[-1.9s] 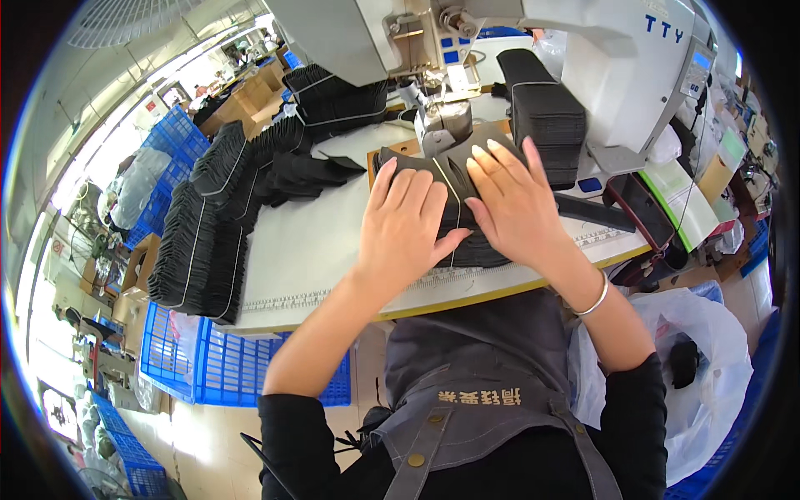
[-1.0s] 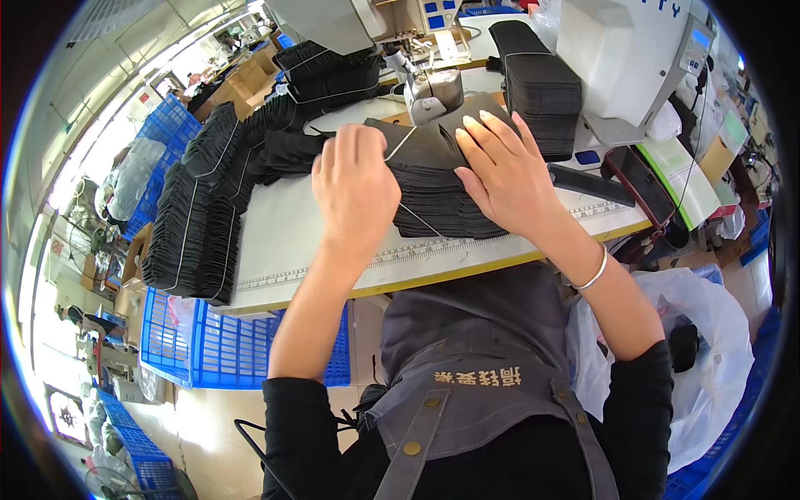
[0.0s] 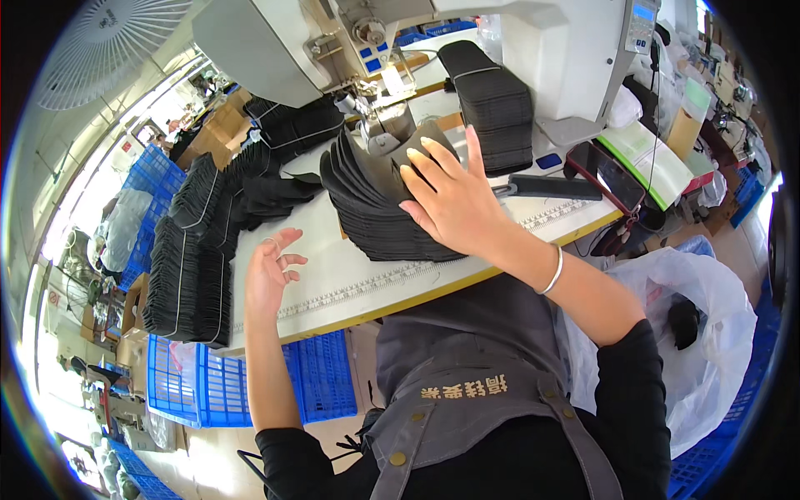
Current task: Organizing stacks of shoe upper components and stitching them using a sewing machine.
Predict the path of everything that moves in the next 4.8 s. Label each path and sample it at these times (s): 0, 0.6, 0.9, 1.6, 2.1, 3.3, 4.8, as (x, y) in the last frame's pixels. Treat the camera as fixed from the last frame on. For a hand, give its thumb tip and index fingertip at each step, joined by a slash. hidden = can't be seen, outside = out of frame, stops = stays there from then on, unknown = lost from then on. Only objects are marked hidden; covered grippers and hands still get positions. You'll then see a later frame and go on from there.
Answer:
stack of black shoe upper pieces: (388, 200) (388, 200) (388, 200) (398, 198) (409, 194) (400, 193) (400, 193)
white rubber band: hidden (525, 290) (557, 185) hidden hidden (536, 162) (536, 162)
black shoe upper piece: hidden hidden hidden hidden (413, 175) (351, 192) (376, 188)
left hand: (280, 246)/(295, 241) (434, 335)/(460, 302) (315, 247)/(324, 236) (404, 268)/(376, 234) (364, 250)/(319, 182) (328, 144)/(324, 145) (374, 142)/(385, 161)
right hand: (407, 206)/(411, 170) (522, 250)/(517, 262) (558, 181)/(556, 188) (514, 187)/(510, 157) (450, 172)/(450, 122) (395, 192)/(387, 175) (412, 159)/(429, 175)

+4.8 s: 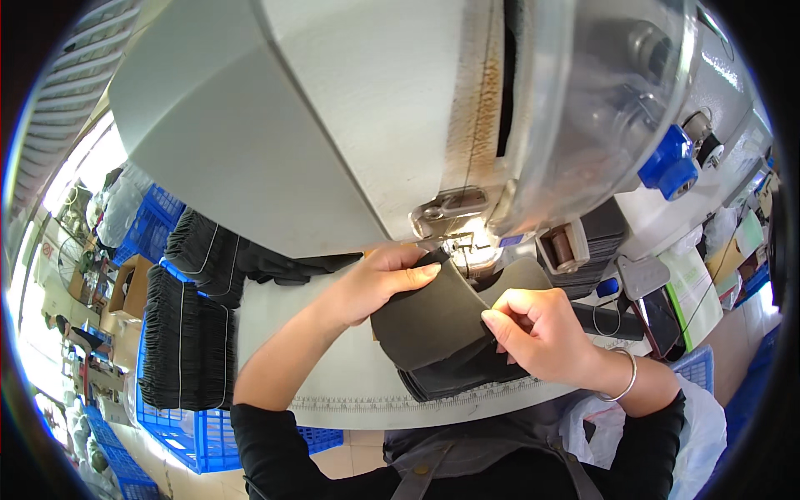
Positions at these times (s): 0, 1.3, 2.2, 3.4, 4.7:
black shoe upper piece: (429, 319) (438, 309) (426, 301) (420, 269) (410, 249)
left hand: (440, 271)/(443, 283) (429, 245)/(443, 255) (417, 308)/(426, 294) (399, 253)/(411, 251) (387, 215)/(403, 228)
right hand: (488, 317)/(500, 336) (496, 303)/(503, 318) (487, 312)/(492, 326) (490, 314)/(469, 282) (482, 300)/(464, 261)

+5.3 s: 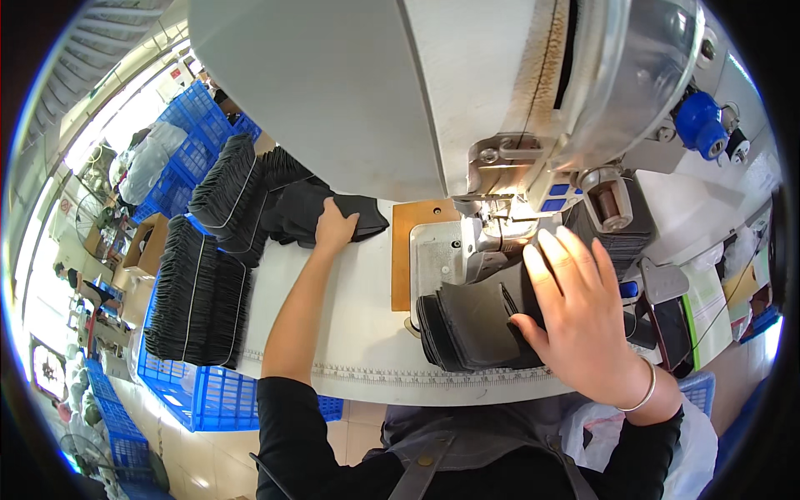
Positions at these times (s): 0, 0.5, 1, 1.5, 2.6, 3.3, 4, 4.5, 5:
black shoe upper piece: (494, 312) (497, 312) (478, 334) (458, 339) (462, 322) (469, 291) (462, 280) (467, 282) (473, 282)
left hand: (362, 212)/(339, 200) (426, 254)/(420, 237) (477, 342)/(457, 324) (468, 299)/(448, 280) (471, 261)/(466, 257) (460, 235)/(456, 262) (465, 222)/(476, 230) (468, 222)/(477, 235) (466, 228)/(475, 238)
right hand: (526, 318)/(535, 253) (547, 290)/(542, 243) (532, 307)/(537, 278) (506, 341)/(514, 317) (521, 321)/(534, 310) (522, 297)/(542, 302) (514, 291)/(536, 302) (521, 286)/(540, 298) (524, 282)/(541, 292)

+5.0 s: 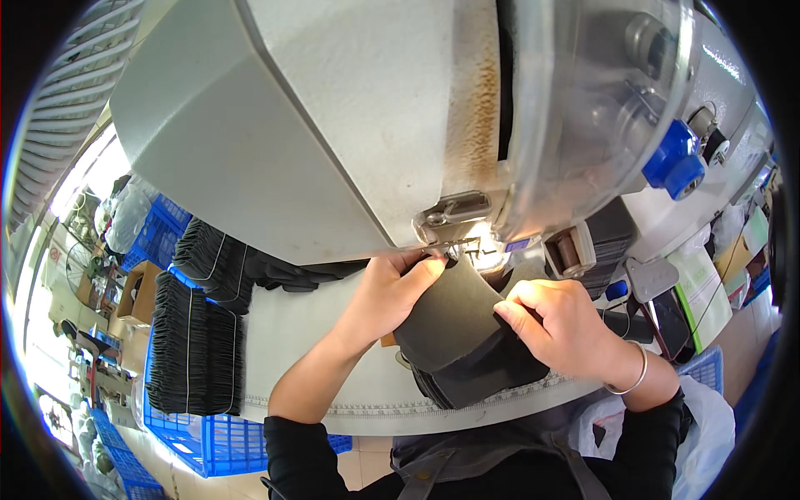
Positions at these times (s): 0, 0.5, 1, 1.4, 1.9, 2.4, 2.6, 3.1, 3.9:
black shoe upper piece: (450, 315) (444, 316) (432, 299) (426, 286) (419, 269) (416, 255) (418, 254) (419, 255) (344, 258)
left hand: (436, 263)/(447, 270) (439, 268)/(444, 265) (424, 282)/(414, 256) (415, 261)/(419, 245) (389, 228)/(394, 214) (325, 173)/(351, 169) (329, 172)/(350, 169) (344, 175)/(373, 169) (343, 228)/(337, 213)
right hand: (500, 310)/(520, 316) (498, 315)/(517, 319) (488, 310)/(508, 318) (486, 314)/(495, 303) (493, 312)/(476, 282) (495, 303)/(474, 262) (495, 301)/(472, 262) (497, 328)/(478, 285) (516, 331)/(526, 274)

